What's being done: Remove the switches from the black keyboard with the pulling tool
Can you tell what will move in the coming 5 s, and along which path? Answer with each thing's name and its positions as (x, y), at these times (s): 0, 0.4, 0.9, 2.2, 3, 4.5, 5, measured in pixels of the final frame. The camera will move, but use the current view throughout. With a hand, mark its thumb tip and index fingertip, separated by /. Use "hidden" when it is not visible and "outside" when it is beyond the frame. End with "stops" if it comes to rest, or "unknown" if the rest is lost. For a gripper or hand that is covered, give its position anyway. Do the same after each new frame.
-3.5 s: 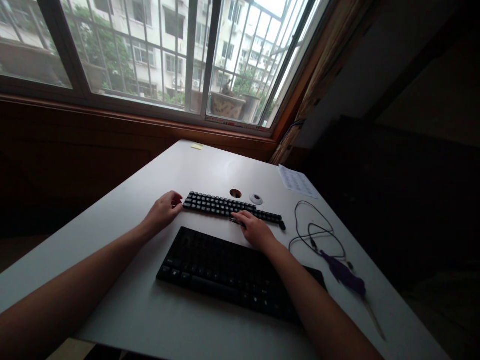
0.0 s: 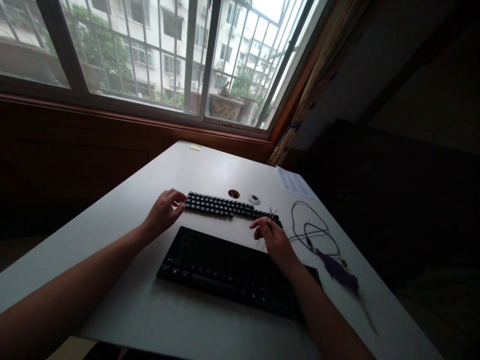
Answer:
wire keycap puller with black handle: (269, 225) (267, 256) (255, 266) (265, 236) (259, 239) (277, 238) (271, 242)
left hand: (184, 204)/(186, 203) (203, 232)/(206, 234) (205, 241)/(212, 239) (236, 240)/(237, 239) (239, 242)/(241, 232) (237, 239)/(239, 229) (237, 238)/(238, 228)
right hand: (261, 221)/(254, 229) (254, 253)/(256, 263) (241, 268)/(248, 276) (250, 236)/(251, 244) (244, 240)/(243, 245) (263, 231)/(257, 236) (258, 234)/(251, 233)

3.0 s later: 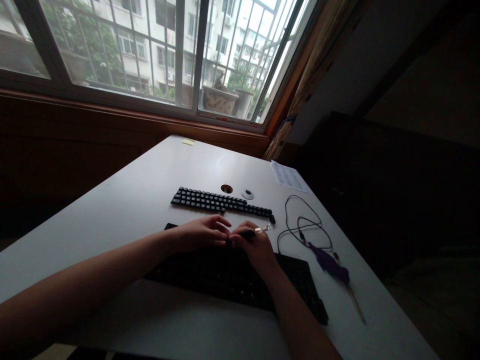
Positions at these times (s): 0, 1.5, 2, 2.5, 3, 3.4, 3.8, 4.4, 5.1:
wire keycap puller with black handle: (248, 234) (266, 232) (260, 236) (252, 244) (255, 238) (252, 232) (249, 227) (245, 220) (237, 219)
black keycap: (228, 241) (230, 236) (230, 236) (229, 235) (236, 229) (235, 217) (230, 215) stops
left hand: (227, 237)/(230, 227) (225, 234)/(228, 224) (225, 233)/(228, 223) (225, 233)/(228, 223) (228, 233)/(229, 229) (229, 241)/(230, 241) (229, 244)/(230, 243) stops
right hand: (233, 235)/(232, 240) (252, 225)/(246, 231) (247, 228)/(240, 228) (234, 239)/(232, 230) (239, 235)/(238, 228) (237, 219)/(236, 217) (232, 217)/(230, 215) (237, 217)/(232, 212) (233, 218)/(225, 210)

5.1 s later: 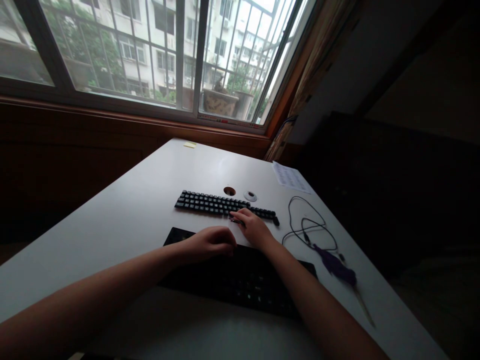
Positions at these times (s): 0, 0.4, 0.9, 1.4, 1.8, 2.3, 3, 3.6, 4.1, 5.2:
wire keycap puller with black handle: (241, 222) (241, 222) (240, 223) (240, 222) (244, 221) (276, 237) (264, 263) (266, 266) (267, 265) (259, 241)
right hand: (237, 221)/(229, 213) (236, 221)/(229, 212) (236, 221)/(228, 213) (236, 221)/(228, 213) (239, 218)/(232, 210) (278, 227)/(268, 239) (250, 268)/(253, 274) (252, 268)/(255, 275) (252, 268)/(256, 274) (245, 246)/(246, 250)

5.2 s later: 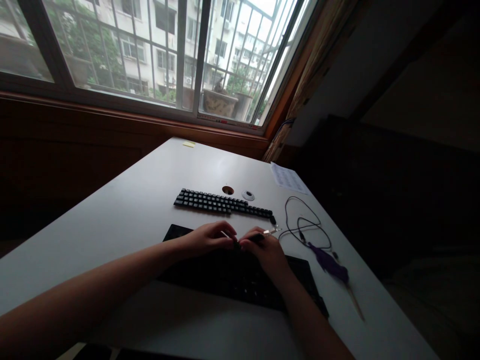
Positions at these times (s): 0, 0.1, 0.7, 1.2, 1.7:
wire keycap puller with black handle: (257, 237) (253, 234) (252, 233) (263, 232) (269, 234)
right hand: (242, 242)/(243, 246) (240, 239)/(240, 243) (237, 236)/(238, 239) (247, 231)/(245, 235) (258, 229)/(251, 226)

